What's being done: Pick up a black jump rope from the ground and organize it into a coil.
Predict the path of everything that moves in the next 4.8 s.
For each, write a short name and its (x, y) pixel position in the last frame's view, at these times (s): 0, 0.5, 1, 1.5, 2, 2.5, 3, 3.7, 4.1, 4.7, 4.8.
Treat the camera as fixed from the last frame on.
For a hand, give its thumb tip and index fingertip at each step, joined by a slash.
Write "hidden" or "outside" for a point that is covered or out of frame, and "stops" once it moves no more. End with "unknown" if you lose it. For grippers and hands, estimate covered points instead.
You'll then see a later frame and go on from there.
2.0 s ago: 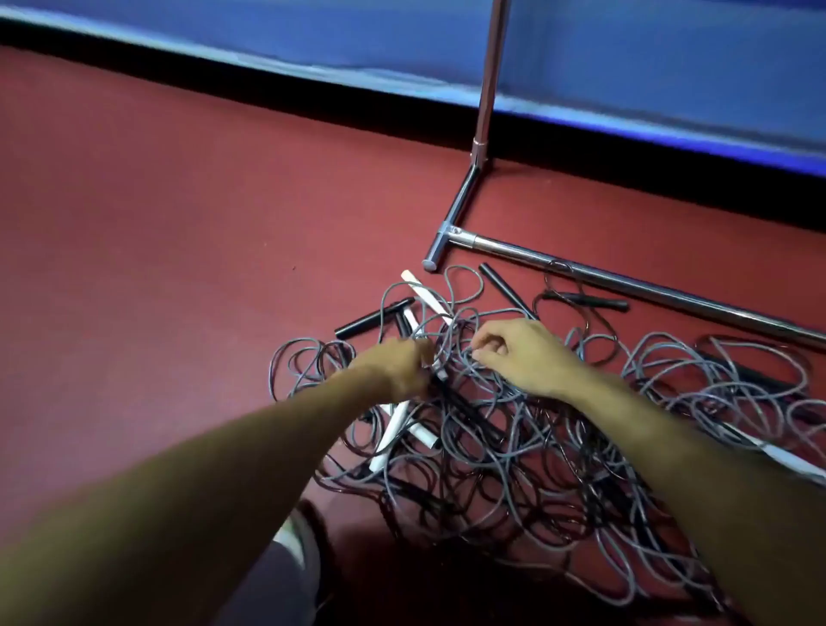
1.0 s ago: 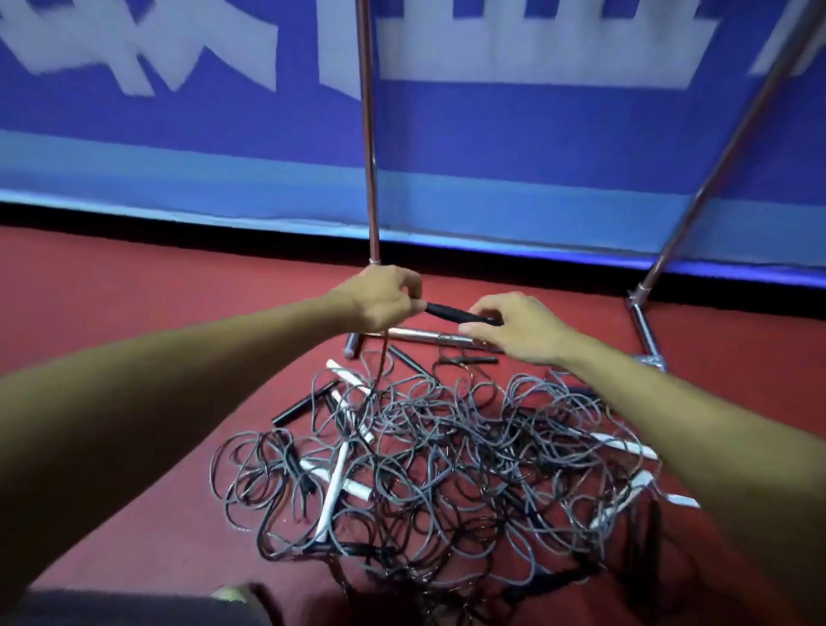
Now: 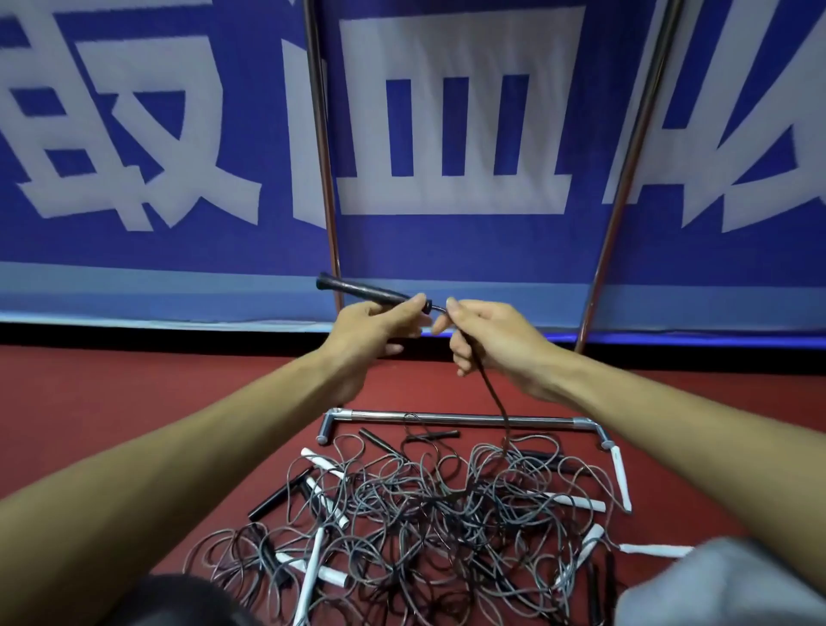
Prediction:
black jump rope: (381, 296) (418, 332) (394, 289) (367, 325) (419, 367) (333, 306) (314, 309) (417, 375) (358, 331) (327, 327) (338, 339)
left hand: (424, 296)/(428, 312) (427, 350)/(420, 317) (407, 287)/(417, 304) (391, 339)/(395, 347) (453, 384)/(443, 394) (340, 261)/(353, 275) (312, 262)/(337, 268) (448, 389)/(454, 395) (393, 312)/(400, 315) (337, 288)/(352, 295) (357, 301)/(369, 309)
right hand: (446, 301)/(433, 332) (452, 306)/(443, 333) (458, 376)/(464, 369) (478, 272)/(475, 277) (506, 264)/(497, 275) (427, 411)/(428, 372) (415, 379)/(414, 388) (503, 282)/(503, 283) (455, 316)/(450, 307) (444, 375)/(430, 379) (445, 346)/(431, 344)

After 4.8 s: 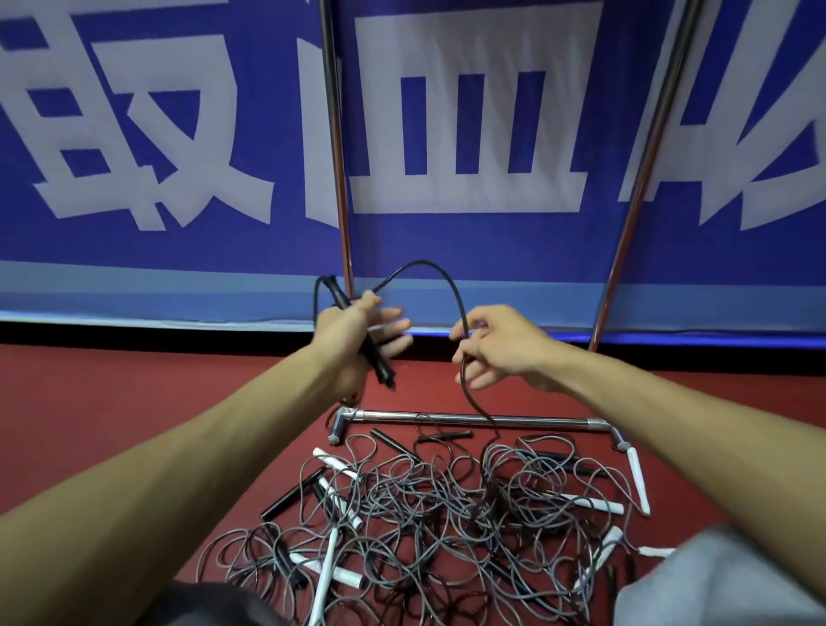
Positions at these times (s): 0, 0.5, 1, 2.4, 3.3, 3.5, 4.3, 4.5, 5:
black jump rope: (361, 336) (458, 360) (417, 322) (443, 368) (309, 325) (347, 354) (410, 348) (373, 336) (305, 315)
left hand: (378, 298)/(390, 306) (499, 369)/(518, 358) (459, 277)/(471, 279) (487, 365)/(481, 364) (315, 288)/(324, 285) (373, 319)/(375, 317) (451, 326)/(446, 330) (402, 294)/(403, 304) (302, 272)/(319, 277)
right hand: (467, 343)/(453, 341) (512, 267)/(512, 265) (509, 320)/(487, 312) (517, 271)/(512, 286) (452, 365)/(452, 369) (465, 311)/(457, 313) (501, 297)/(490, 306) (472, 368)/(442, 363) (453, 426)/(456, 433)

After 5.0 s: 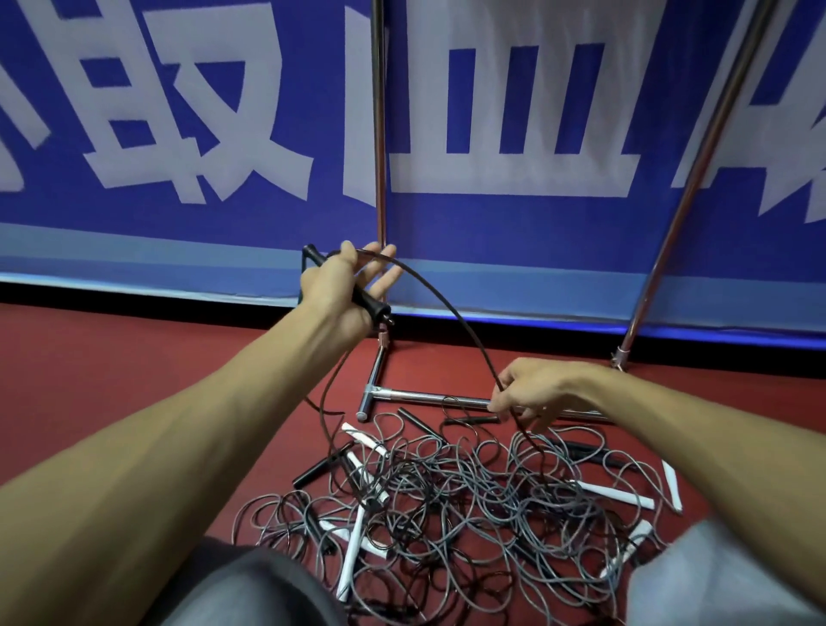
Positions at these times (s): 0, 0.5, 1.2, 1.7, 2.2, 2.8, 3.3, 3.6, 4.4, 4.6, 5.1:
black jump rope: (354, 289) (435, 353) (407, 306) (370, 282) (377, 310) (465, 341) (427, 314) (417, 320) (463, 332) (470, 329) (462, 324)
left hand: (353, 246)/(370, 251) (470, 358)/(480, 348) (434, 268)/(434, 271) (382, 231)/(391, 234) (401, 276)/(406, 275) (506, 342)/(510, 339) (476, 281)/(474, 282) (450, 278)/(459, 291) (473, 332)/(444, 329) (481, 334)/(448, 325) (466, 323)/(435, 321)
right hand: (494, 409)/(496, 415) (510, 282)/(512, 282) (502, 373)/(479, 356) (422, 411)/(419, 362) (468, 321)/(471, 332) (576, 252)/(562, 254) (477, 332)/(470, 346) (478, 319)/(485, 331) (509, 299)/(519, 305) (497, 285)/(495, 323) (485, 283)/(520, 334)

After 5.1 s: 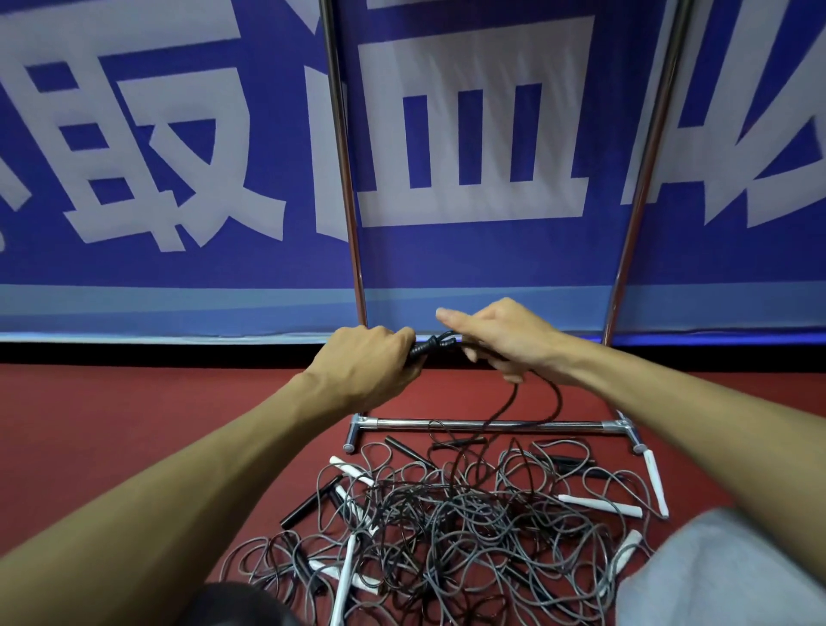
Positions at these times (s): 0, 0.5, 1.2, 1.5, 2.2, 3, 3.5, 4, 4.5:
black jump rope: (419, 350) (419, 345) (438, 318) (399, 272) (336, 276) (436, 359) (424, 311) (408, 359) (440, 371)
left hand: (425, 348)/(396, 349) (426, 354)/(398, 372) (446, 330)/(425, 346) (417, 277)/(403, 303) (354, 263)/(358, 286) (433, 323)/(415, 387) (404, 304)/(428, 305) (400, 323)/(376, 372) (437, 331)/(396, 379)
right hand: (434, 310)/(472, 355) (438, 319)/(452, 342) (476, 263)/(477, 284) (441, 298)/(445, 351) (406, 375)/(433, 394) (469, 302)/(472, 308) (465, 332)/(473, 348) (439, 349)/(438, 361) (450, 338)/(452, 352)

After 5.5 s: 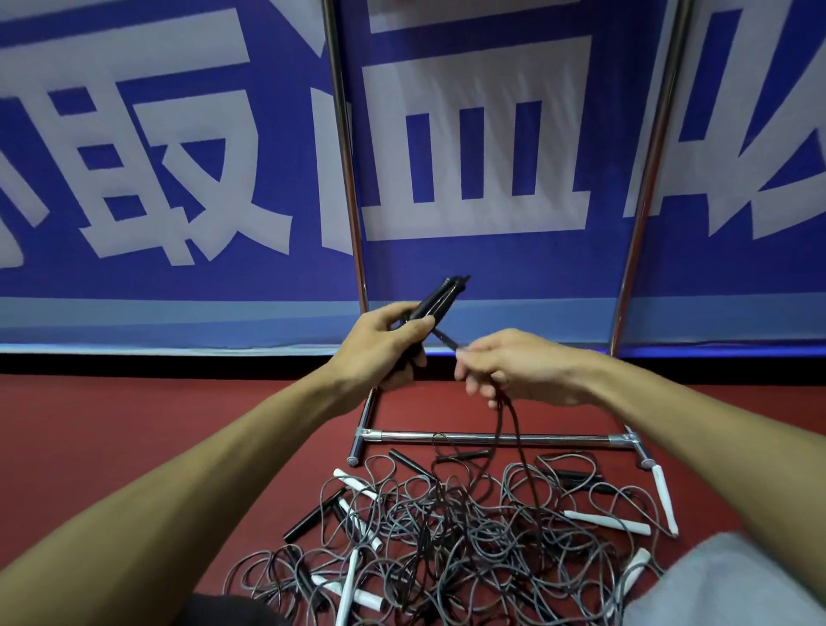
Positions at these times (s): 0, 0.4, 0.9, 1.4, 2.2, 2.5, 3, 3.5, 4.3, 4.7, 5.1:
black jump rope: (426, 320) (386, 349) (448, 409) (436, 338) (445, 348) (425, 324) (420, 401) (482, 388) (406, 339) (427, 397) (473, 412)
left hand: (431, 317)/(439, 316) (401, 356)/(374, 377) (462, 436)/(421, 420) (428, 353)/(435, 315) (447, 374)/(440, 361) (431, 347)/(422, 354) (410, 418)/(411, 401) (488, 414)/(469, 408) (410, 352)/(403, 350) (419, 417)/(423, 389) (475, 440)/(471, 421)
right hand: (452, 352)/(457, 380) (469, 404)/(458, 419) (458, 340)/(450, 342) (452, 368)/(457, 389) (457, 320)/(469, 335) (462, 384)/(476, 382) (443, 370)/(423, 384) (484, 353)/(493, 359) (474, 402)/(469, 397) (454, 367)/(427, 372) (472, 365)/(490, 363)

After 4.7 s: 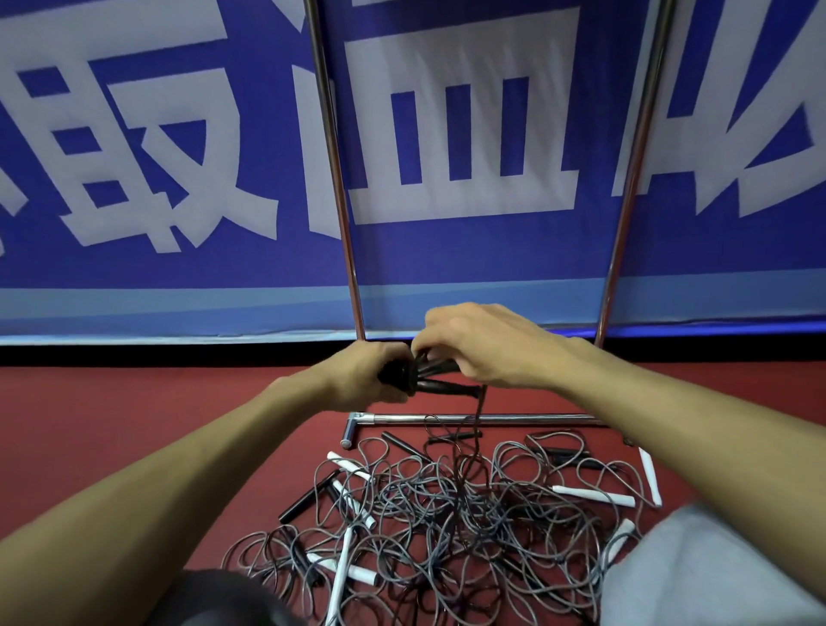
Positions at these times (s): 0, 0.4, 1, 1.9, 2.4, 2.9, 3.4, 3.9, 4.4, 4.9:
black jump rope: (413, 376) (457, 389) (443, 334) (401, 347) (450, 373) (426, 313) (431, 335) (405, 305) (423, 391) (466, 369)
left hand: (405, 396)/(410, 369) (458, 416)/(454, 397) (429, 350)/(431, 353) (397, 371)/(398, 340) (460, 412)/(458, 381) (433, 320)/(426, 288) (440, 341)/(445, 328) (419, 308)/(415, 307) (418, 419)/(420, 386) (486, 388)/(474, 388)
right hand: (438, 345)/(412, 351) (456, 343)/(475, 341) (451, 331)/(460, 361) (459, 358)/(444, 371) (458, 344)/(472, 334) (443, 326)/(445, 336) (463, 299)/(450, 316) (449, 354)/(456, 357) (423, 355)/(415, 361) (492, 348)/(512, 362)

